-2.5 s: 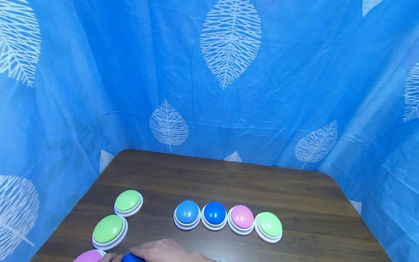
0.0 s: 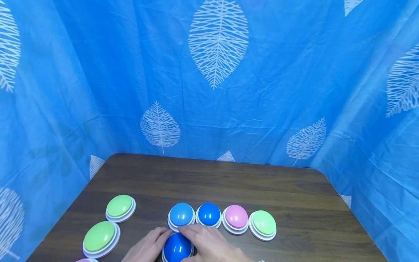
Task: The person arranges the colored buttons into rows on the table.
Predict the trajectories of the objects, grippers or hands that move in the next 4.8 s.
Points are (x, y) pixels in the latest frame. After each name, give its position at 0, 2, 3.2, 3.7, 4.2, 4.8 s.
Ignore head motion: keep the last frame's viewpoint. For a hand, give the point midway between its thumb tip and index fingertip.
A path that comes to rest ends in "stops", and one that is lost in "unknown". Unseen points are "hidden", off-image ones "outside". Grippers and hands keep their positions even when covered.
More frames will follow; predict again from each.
dark blue button with white base: (177, 248) (185, 241) stops
pink button with white base: (85, 261) (85, 261) hidden (95, 255) (126, 247) (172, 235)
right hand: (175, 249) outside unknown

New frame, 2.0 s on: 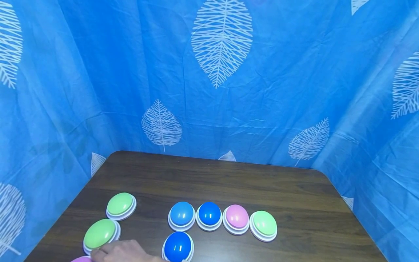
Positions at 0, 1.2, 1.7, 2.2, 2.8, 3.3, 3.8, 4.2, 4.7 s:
pink button with white base: (83, 260) hidden (95, 256) (127, 248) (172, 236) (200, 237) (211, 242) (211, 245) (211, 247)

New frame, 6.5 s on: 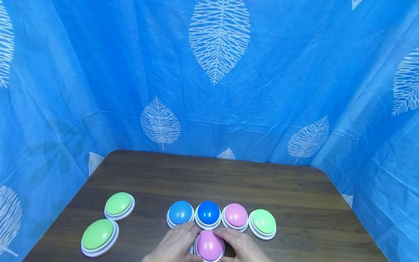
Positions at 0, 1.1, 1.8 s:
left hand: (204, 252) (202, 251) (191, 238)
right hand: (213, 247) (211, 247) (198, 241)

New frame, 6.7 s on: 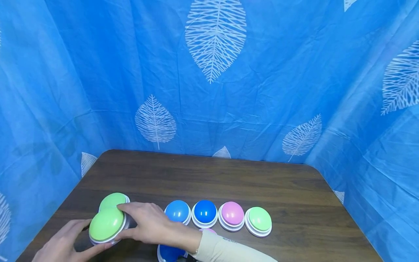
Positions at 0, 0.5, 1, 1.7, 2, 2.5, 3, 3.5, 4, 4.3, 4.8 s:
green button with white base: (107, 226) (137, 221) (170, 221) (204, 223) (218, 226) (242, 238) (255, 248) (253, 250) (250, 248) (247, 247) (244, 247)
left hand: (101, 233) (132, 230) (163, 230) (198, 231) (211, 233) (235, 244) (242, 254) (242, 255) (239, 254) (237, 254) (234, 254)
right hand: (115, 224) (143, 220) (175, 222) (210, 225) (225, 229) (250, 241) (264, 252) (261, 254) (257, 252) (255, 252) (251, 251)

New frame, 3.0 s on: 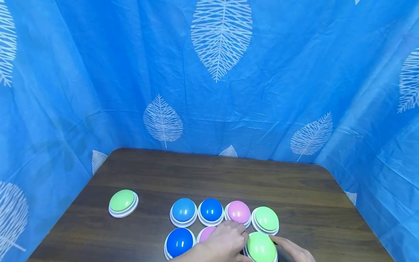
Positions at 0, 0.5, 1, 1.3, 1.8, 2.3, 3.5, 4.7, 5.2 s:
green button with white base: (261, 249) (260, 251) (257, 249) (254, 248) (250, 248) (250, 248) (234, 234) stops
left hand: (249, 254) (248, 255) (245, 254) (243, 253) (240, 254) (239, 253) (176, 199) (112, 206) (117, 206)
right hand: (270, 253) (267, 255) (264, 253) (262, 252) (257, 251) (256, 252) (235, 215) (130, 202) (128, 201)

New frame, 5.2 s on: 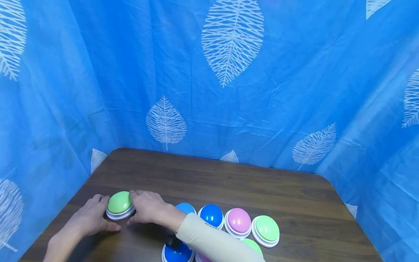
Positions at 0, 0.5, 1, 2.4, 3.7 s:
green button with white base: (120, 205) (120, 203) (119, 203) (151, 190) hidden
left hand: (115, 214) (116, 210) (117, 209) (146, 195) unknown
right hand: (127, 209) (126, 209) (127, 206) (158, 190) unknown

